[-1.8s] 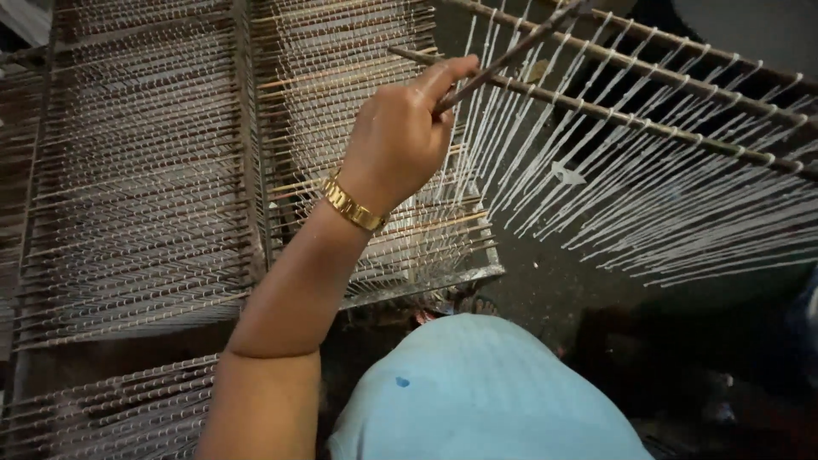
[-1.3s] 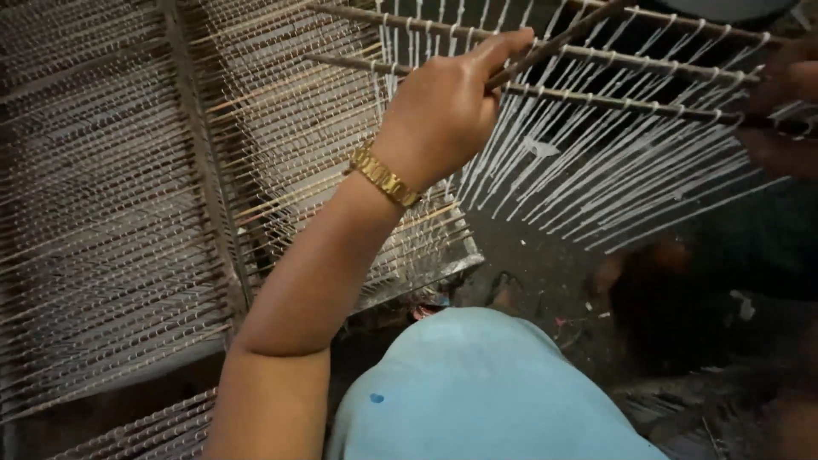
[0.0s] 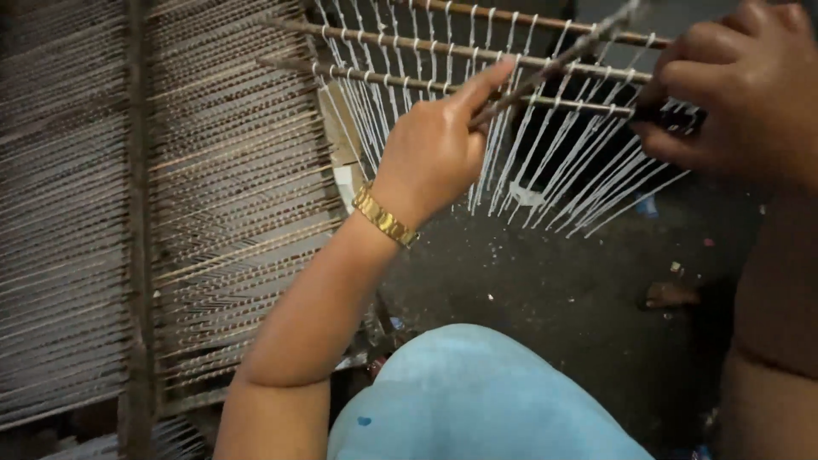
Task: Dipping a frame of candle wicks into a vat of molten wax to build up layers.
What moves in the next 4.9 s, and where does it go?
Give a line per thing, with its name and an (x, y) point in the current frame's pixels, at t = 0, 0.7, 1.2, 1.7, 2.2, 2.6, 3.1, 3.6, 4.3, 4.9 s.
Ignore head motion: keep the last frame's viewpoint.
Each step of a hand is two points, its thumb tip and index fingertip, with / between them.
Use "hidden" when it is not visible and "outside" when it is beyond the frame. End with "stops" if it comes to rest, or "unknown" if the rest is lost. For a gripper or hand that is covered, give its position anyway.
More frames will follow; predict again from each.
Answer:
wax-coated wooden stick: (550, 70) outside outside (470, 41) (464, 159) (463, 161) (466, 170) (458, 163) (455, 164) (449, 165)
bunch of brown wick rods: (492, 70) (588, 19) outside outside outside outside (676, 23) outside outside outside
left hand: (467, 131)/(508, 67) (497, 50)/(536, 6) outside (440, 72)/(455, 64) (443, 175)/(448, 178) (455, 177)/(454, 183) (457, 188)/(456, 190) (450, 180)/(453, 184) (458, 176)/(447, 180) (441, 177)/(437, 179)
right hand: (642, 125)/(653, 101) (716, 74)/(731, 54) outside outside (763, 0)/outside (732, 39)/(741, 34) (698, 74)/(705, 73) (748, 37)/(754, 32) outside (738, 7)/(749, 2)

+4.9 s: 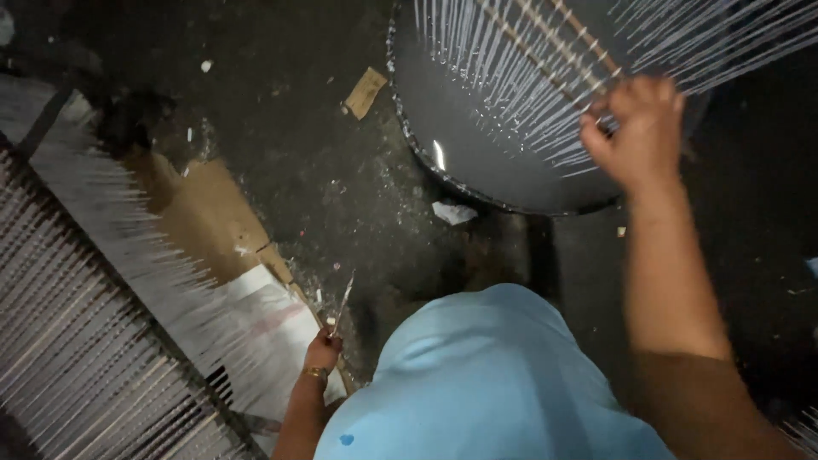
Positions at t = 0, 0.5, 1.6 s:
wax-coated wooden stick: (343, 307) (363, 311) (320, 286)
bunch of brown wick rods: (543, 49) (518, 86) (620, 39)
left hand: (337, 338)/(336, 326) (357, 341)/(356, 331) (317, 318)/(325, 311)
right hand: (588, 121)/(600, 112) (550, 146)/(559, 141) (669, 97)/(687, 81)

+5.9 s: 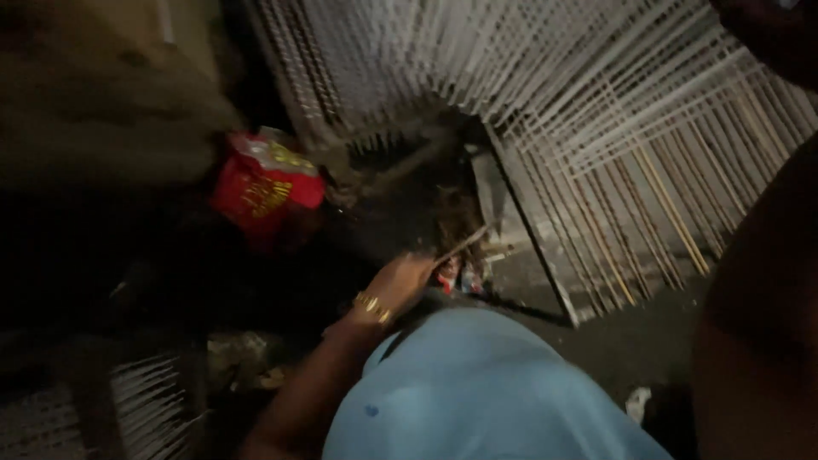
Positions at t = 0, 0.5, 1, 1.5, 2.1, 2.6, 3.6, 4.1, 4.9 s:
wax-coated wooden stick: (454, 250) (334, 229) (305, 142) (291, 135) (291, 135) (300, 135) (309, 123) (309, 120) (259, 131)
bunch of brown wick rods: hidden hidden outside outside (444, 10) (453, 35) (428, 21) (419, 17) (411, 8)
left hand: (429, 268)/(432, 273) (313, 288)/(319, 270) (282, 193)/(289, 181) (265, 183)/(271, 174) (263, 168)/(270, 165) (272, 166)/(278, 164) (285, 162)/(290, 153) (281, 156)/(288, 150) (225, 178)/(235, 167)

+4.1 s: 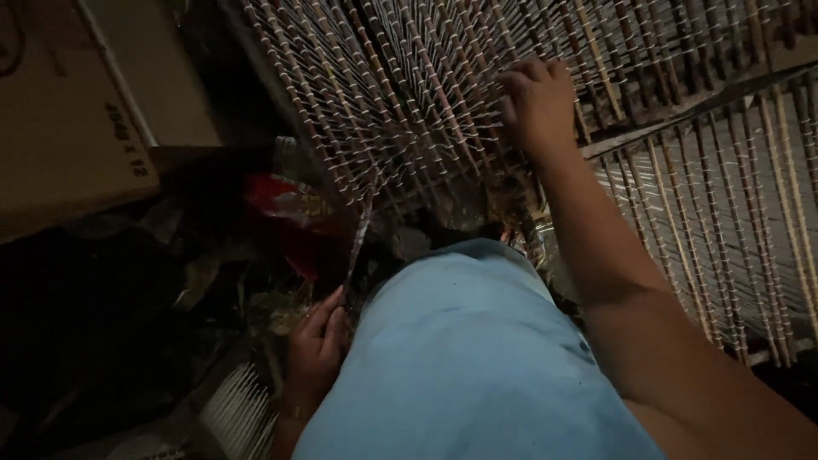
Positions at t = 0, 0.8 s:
wax-coated wooden stick: (359, 240) (301, 256)
bunch of brown wick rods: (492, 38) (476, 2)
left hand: (339, 313)/(342, 288) (281, 336)/(286, 309)
right hand: (505, 93)/(499, 76) (477, 74)/(503, 65)

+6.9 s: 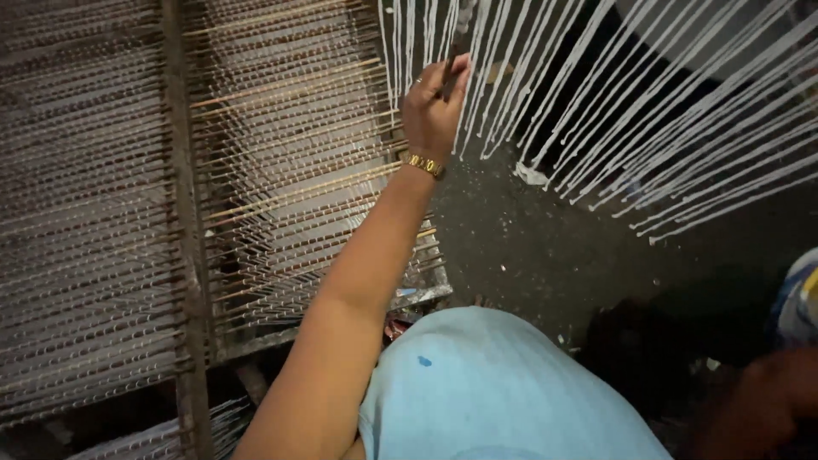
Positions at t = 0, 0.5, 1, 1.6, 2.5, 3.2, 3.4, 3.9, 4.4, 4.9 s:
wax-coated wooden stick: (459, 38) (443, 142) outside (672, 9) outside (762, 37) (770, 23) outside outside outside
bunch of tan and pink wick rods: hidden hidden (627, 38) (676, 56) (695, 52) (688, 55) (701, 43) (703, 20) outside outside
left hand: (467, 73)/(465, 59) (451, 170)/(465, 168) (511, 39)/(530, 5) (616, 31)/(623, 22) (638, 28)/(632, 10) (700, 53)/(702, 38) (720, 29)/(720, 22) (714, 74)/(770, 35) outside outside

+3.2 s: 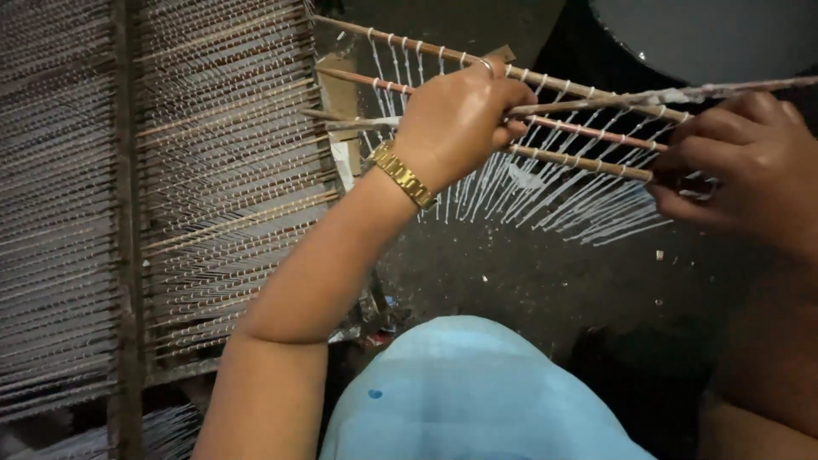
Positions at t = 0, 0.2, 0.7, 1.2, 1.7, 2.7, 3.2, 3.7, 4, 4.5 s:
wax-coated wooden stick: (588, 103) (596, 87) (683, 111) outside outside outside (544, 12) (486, 137) (475, 134) (487, 90)
bunch of tan and pink wick rods: (524, 115) (538, 101) (570, 60) outside outside outside outside outside outside outside
left hand: (520, 120)/(523, 102) (537, 94)/(543, 83) (558, 137)/(616, 94) outside outside outside (521, 38)/(525, 40) (471, 150)/(466, 157) (466, 150)/(460, 161) (483, 108)/(478, 118)
right hand: (662, 184)/(665, 171) (671, 172)/(677, 162) (708, 152)/(715, 113) (741, 94)/(762, 80) outside outside outside (753, 20)/(760, 14) (717, 58)/(729, 49) (724, 46)/(731, 40)

